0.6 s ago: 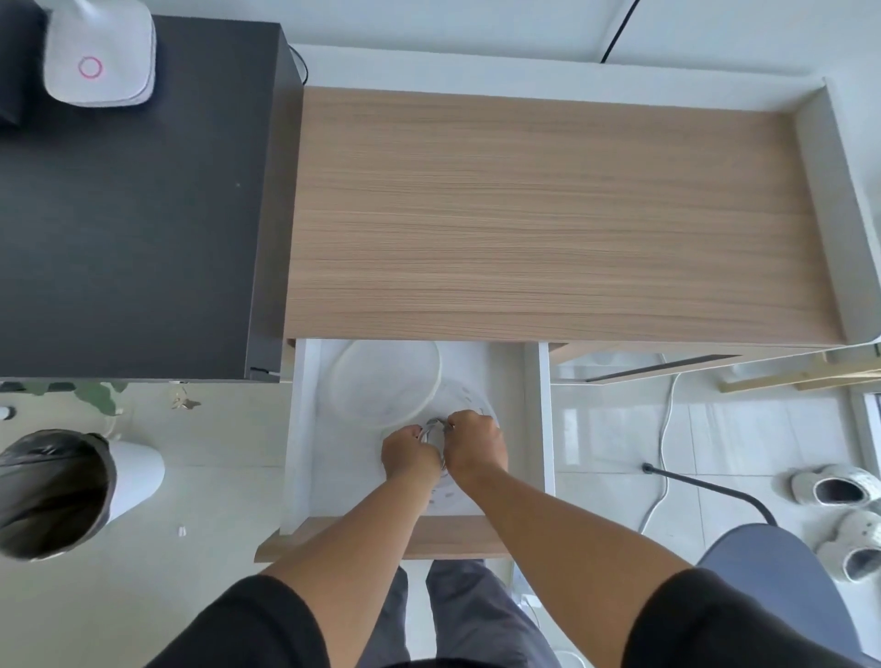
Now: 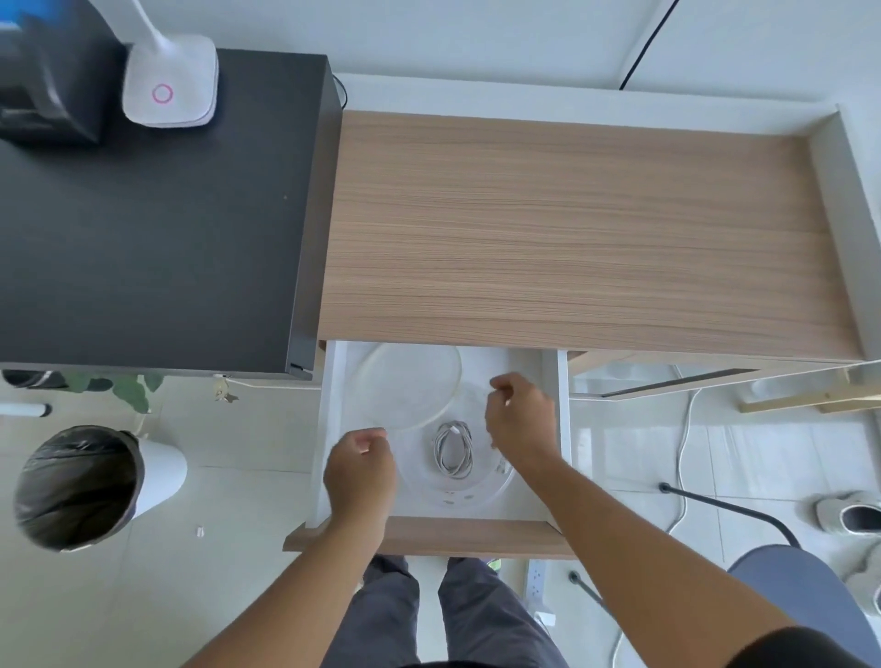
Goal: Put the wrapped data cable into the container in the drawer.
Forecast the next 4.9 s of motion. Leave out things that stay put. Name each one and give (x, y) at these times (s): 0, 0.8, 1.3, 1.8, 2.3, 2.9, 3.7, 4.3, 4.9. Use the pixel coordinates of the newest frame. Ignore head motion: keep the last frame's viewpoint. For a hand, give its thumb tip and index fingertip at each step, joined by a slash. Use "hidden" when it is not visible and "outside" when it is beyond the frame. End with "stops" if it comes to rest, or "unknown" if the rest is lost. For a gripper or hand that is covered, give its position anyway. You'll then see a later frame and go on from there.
round translucent plastic lid: (406, 384) (434, 406) (460, 446) (453, 431) stops
left hand: (374, 440)/(388, 438) (394, 431)/(376, 425) (416, 468)/(401, 457) (422, 454)/(395, 445) (417, 445)/(387, 437) (413, 441)/(388, 416) (458, 412)/(439, 358) (458, 416)/(444, 361) (423, 498)/(450, 429)
right hand: (503, 396)/(491, 385) (483, 394)/(495, 380) (507, 464)/(522, 443) (498, 452)/(513, 426) (509, 441)/(519, 425) (501, 423)/(514, 394) (510, 460)/(529, 487) (496, 467)/(500, 492) (496, 462)/(502, 485)

